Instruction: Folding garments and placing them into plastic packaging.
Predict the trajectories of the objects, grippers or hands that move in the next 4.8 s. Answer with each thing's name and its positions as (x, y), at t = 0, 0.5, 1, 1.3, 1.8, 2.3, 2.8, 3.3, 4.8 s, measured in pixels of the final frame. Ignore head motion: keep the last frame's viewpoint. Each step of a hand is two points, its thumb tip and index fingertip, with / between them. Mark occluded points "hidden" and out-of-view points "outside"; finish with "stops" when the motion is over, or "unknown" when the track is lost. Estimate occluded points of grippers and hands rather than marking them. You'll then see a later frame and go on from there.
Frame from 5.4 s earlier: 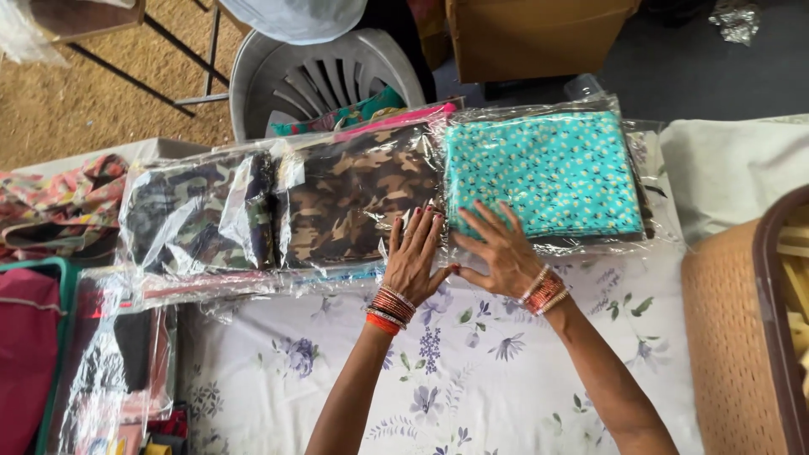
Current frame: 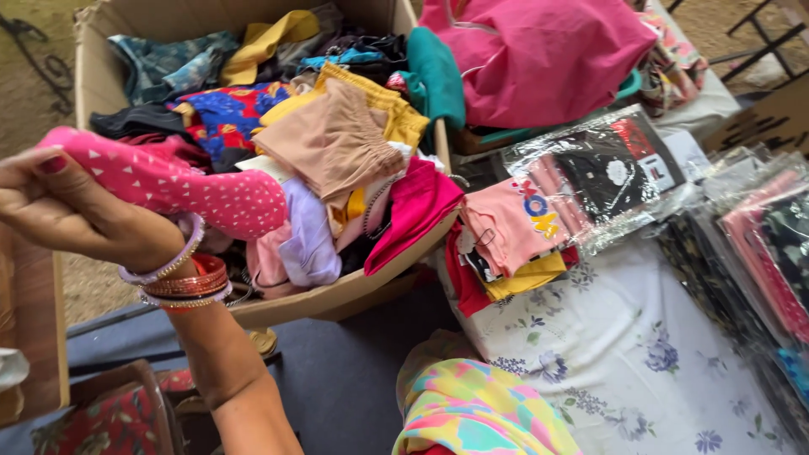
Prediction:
pink polka-dot pants: (190, 190) (391, 191) (367, 224) (360, 222) (306, 153) (672, 443) outside outside (610, 399)
left hand: (47, 153)/(51, 157) (496, 42)/(488, 31) (316, 283)/(285, 256) (242, 313)/(237, 287) (138, 117)/(156, 86) outside outside (711, 289)/(718, 299) (600, 213)/(596, 214)

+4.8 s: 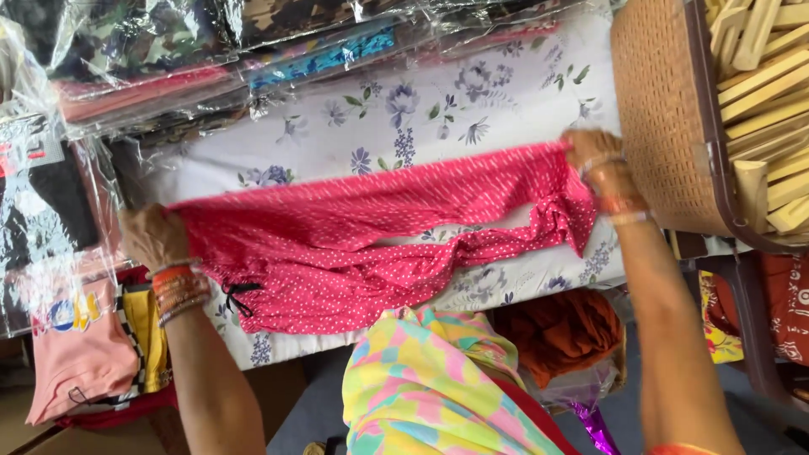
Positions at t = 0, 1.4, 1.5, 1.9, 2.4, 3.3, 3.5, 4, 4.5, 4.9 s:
pink polka-dot pants: (373, 234) (353, 261) (351, 269) (348, 265) (386, 280) (368, 254) (365, 249) (355, 248) (343, 255) (349, 251)
left hand: (157, 215)/(161, 217) (250, 290)/(236, 289) (226, 282)/(207, 282) (182, 362)/(168, 343) (212, 340)/(207, 327) (278, 247)/(276, 235) (271, 253)/(271, 233) (186, 295)/(178, 296) (186, 277)/(158, 282) (214, 324)/(198, 338)
right hand: (570, 152)/(563, 144) (594, 204)/(605, 203) (592, 181)/(607, 173) (619, 197)/(615, 188) (623, 245)/(621, 235) (602, 192)/(601, 187) (599, 205)/(602, 184) (552, 267)/(573, 248) (538, 286)/(557, 266) (580, 253)/(595, 256)

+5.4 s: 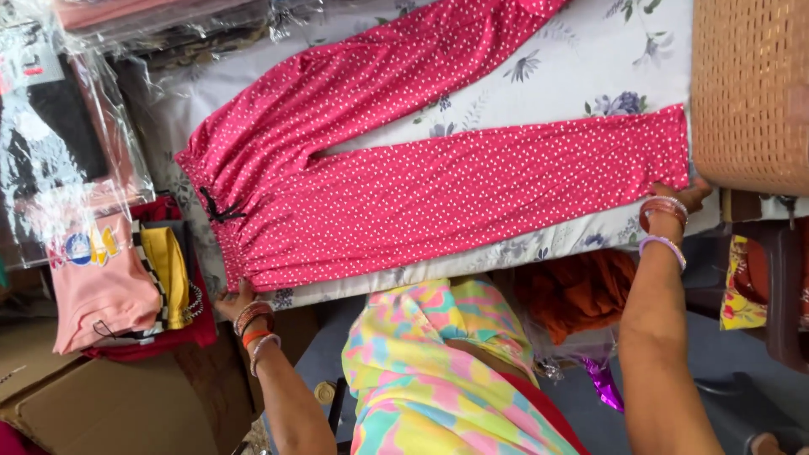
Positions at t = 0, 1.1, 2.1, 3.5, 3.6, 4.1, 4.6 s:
pink polka-dot pants: (386, 183) (395, 197) (400, 179) (394, 191) (392, 190) (382, 189) (393, 190)
left hand: (243, 280)/(225, 286) (249, 308)/(210, 303) (317, 200)/(292, 185) (265, 259)/(229, 257) (273, 253)/(238, 251) (290, 284)/(262, 267) (219, 196)/(202, 183)
right hand: (653, 189)/(696, 178) (682, 204)/(703, 197) (628, 120)/(661, 93) (615, 169)/(640, 142) (627, 172)/(654, 145) (612, 196)/(640, 174) (592, 125)/(606, 98)

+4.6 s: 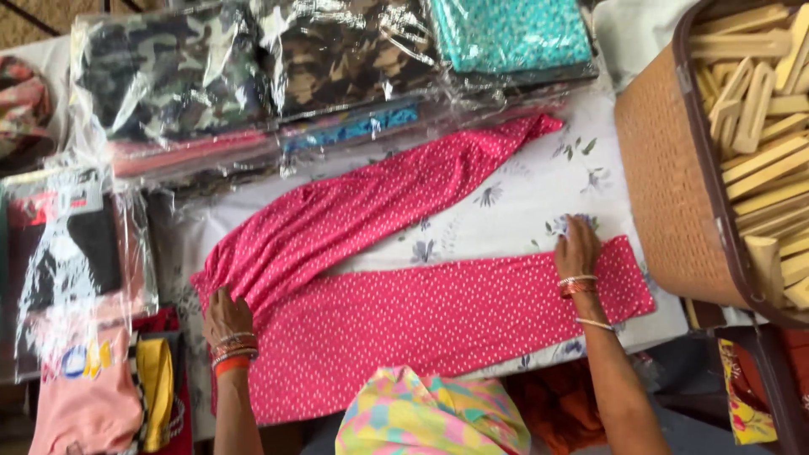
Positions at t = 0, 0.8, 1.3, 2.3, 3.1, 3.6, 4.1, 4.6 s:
pink polka-dot pants: (392, 291) (387, 292) (416, 294) (444, 331) (465, 344) (447, 351) (455, 347) (462, 331)
left hand: (238, 298)/(225, 286) (235, 272)/(221, 263) (216, 364)/(214, 369) (236, 425)/(244, 411) (332, 323)/(338, 304) (328, 322)/(321, 321) (344, 318)/(335, 298) (392, 382)/(383, 352)
right hand: (561, 234)/(568, 213) (532, 152)/(529, 155) (588, 186)/(591, 181) (651, 326)/(660, 313) (639, 299)/(639, 302) (642, 282)/(640, 274) (602, 287)/(627, 269) (633, 307)/(660, 287)

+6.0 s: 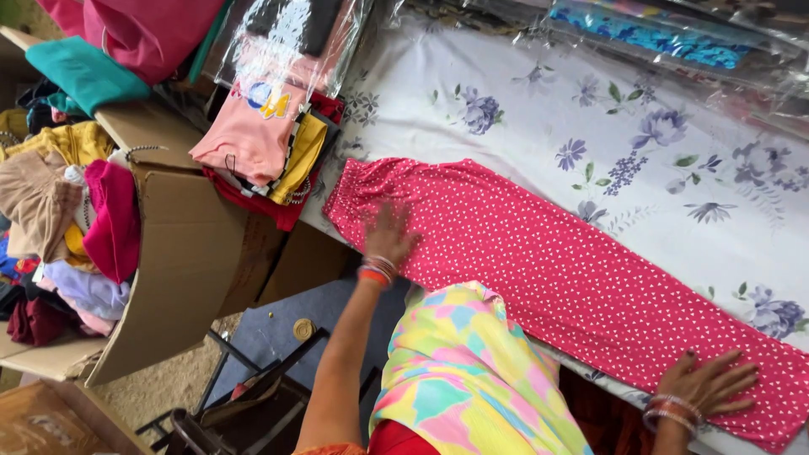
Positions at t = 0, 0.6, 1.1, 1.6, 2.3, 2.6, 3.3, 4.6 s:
pink polka-dot pants: (556, 268) (558, 272) (557, 268) (549, 281) (553, 293) (562, 295) (573, 294) (558, 297)
left hand: (418, 228)/(403, 197) (367, 206)/(356, 185) (345, 211)/(329, 212) (335, 217)/(323, 216) (456, 290)/(464, 268) (425, 250)/(424, 223) (511, 181)/(509, 151) (404, 290)/(404, 257)
right hand: (702, 350)/(757, 356) (727, 379)/(773, 380) (728, 378)/(776, 378) (717, 377)/(767, 381) (531, 332)/(556, 305) (676, 391)/(722, 384) (807, 359)/outside (743, 434)/(790, 439)

